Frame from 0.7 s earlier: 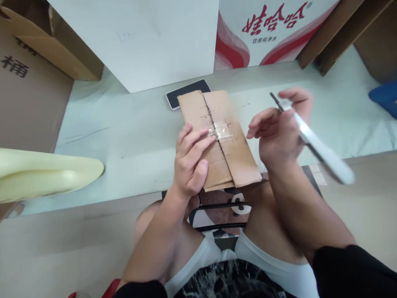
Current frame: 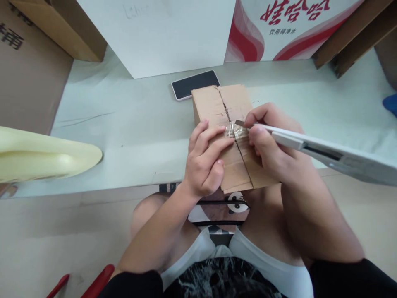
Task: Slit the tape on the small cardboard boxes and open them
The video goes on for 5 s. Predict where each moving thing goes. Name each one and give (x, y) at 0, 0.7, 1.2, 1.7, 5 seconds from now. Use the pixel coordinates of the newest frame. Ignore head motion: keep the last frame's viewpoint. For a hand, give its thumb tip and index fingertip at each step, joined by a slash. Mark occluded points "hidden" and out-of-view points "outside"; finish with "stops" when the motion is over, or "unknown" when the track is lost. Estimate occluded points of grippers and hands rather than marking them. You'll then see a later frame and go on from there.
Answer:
white utility knife: (316, 149) (305, 154) (310, 157) (312, 152) (272, 130)
small brown cardboard box: (231, 137) (229, 139) (230, 138) (232, 138) (206, 104)
left hand: (221, 161)/(232, 141) (221, 164)/(233, 143) (222, 165)/(235, 144) (221, 164)/(235, 143) (191, 134)/(178, 128)
right hand: (243, 124)/(244, 133) (246, 137)/(241, 134) (246, 137)/(242, 136) (248, 137)/(242, 137) (248, 124)/(271, 117)

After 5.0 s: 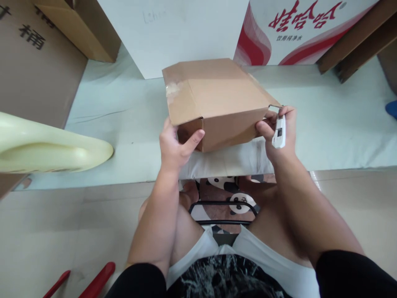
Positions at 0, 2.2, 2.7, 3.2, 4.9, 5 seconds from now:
white utility knife: (279, 130) hidden hidden hidden hidden outside
small brown cardboard box: (217, 103) (251, 157) (239, 157) (229, 157) hidden outside
left hand: (204, 131)/(189, 126) (198, 134)/(193, 139) unknown

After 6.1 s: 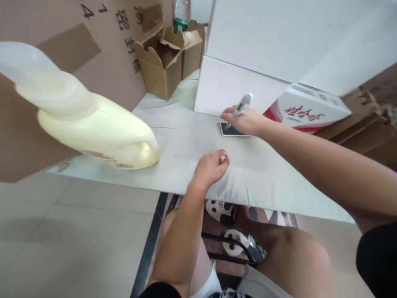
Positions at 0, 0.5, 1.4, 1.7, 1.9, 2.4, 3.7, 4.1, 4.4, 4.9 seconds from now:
white utility knife: (241, 107) (151, 59) (342, 193) (325, 192) (319, 192) (318, 193) (328, 187) (344, 195) (343, 196) (332, 196)
small brown cardboard box: (159, 66) (156, 78) (236, 153) (212, 154) (210, 152) (215, 164) (227, 128) (245, 153) (243, 152) (246, 154)
left hand: (226, 160)/(230, 159) (211, 151)/(213, 159) (218, 145)/(215, 135) (211, 144)/(197, 143) (203, 144)/(200, 141) (230, 146)/(223, 130) (218, 137)/(219, 149) (237, 166)/(235, 161) (233, 170)/(229, 162) (249, 164)/(239, 171)
right hand: (219, 115)/(226, 123) (136, 72)/(147, 83) (319, 184)/(286, 187) (299, 183)/(274, 175) (294, 185)/(272, 173) (328, 184)/(295, 201) (342, 173)/(298, 163) (362, 190)/(317, 182) (363, 197)/(314, 188) (345, 194)/(303, 183)

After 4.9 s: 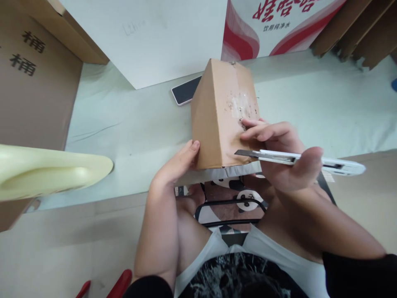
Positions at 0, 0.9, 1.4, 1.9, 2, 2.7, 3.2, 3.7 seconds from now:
white utility knife: (298, 160) (304, 170) (294, 156) (289, 153) (289, 152) (290, 155) (288, 156) (291, 149)
small brown cardboard box: (223, 116) (207, 130) (224, 144) stops
left hand: (200, 138)/(205, 145) (191, 143)/(192, 123) (204, 153)/(206, 135) (204, 150)/(207, 135) (205, 150)/(207, 135) (205, 150)/(207, 134) (203, 154)/(207, 132) (202, 159)/(207, 132)
right hand: (318, 151)/(257, 148) (310, 160)/(256, 163) (240, 131)/(245, 137) (236, 130)/(239, 136) (235, 130)/(238, 136) (237, 134)/(241, 139) (233, 135)/(236, 139) (239, 137)/(241, 144)

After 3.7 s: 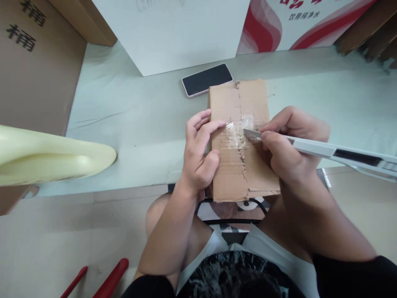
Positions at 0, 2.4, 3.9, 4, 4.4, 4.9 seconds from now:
white utility knife: (326, 151) (302, 199) (295, 198) stops
small brown cardboard box: (242, 139) (225, 137) (220, 138) stops
left hand: (218, 155)/(225, 126) (180, 181)/(191, 149) (183, 157)/(182, 136) (183, 159)/(182, 136) (181, 161)/(191, 119) (183, 168)/(193, 112)
right hand: (260, 134)/(263, 142) (253, 182)/(245, 184) (251, 174)/(242, 180) stops

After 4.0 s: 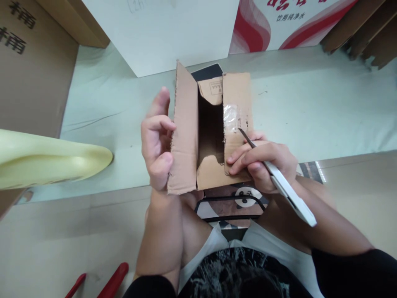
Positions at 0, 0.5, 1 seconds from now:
left hand: (177, 152)/(175, 131) (175, 155)/(183, 114) (178, 162)/(185, 108)

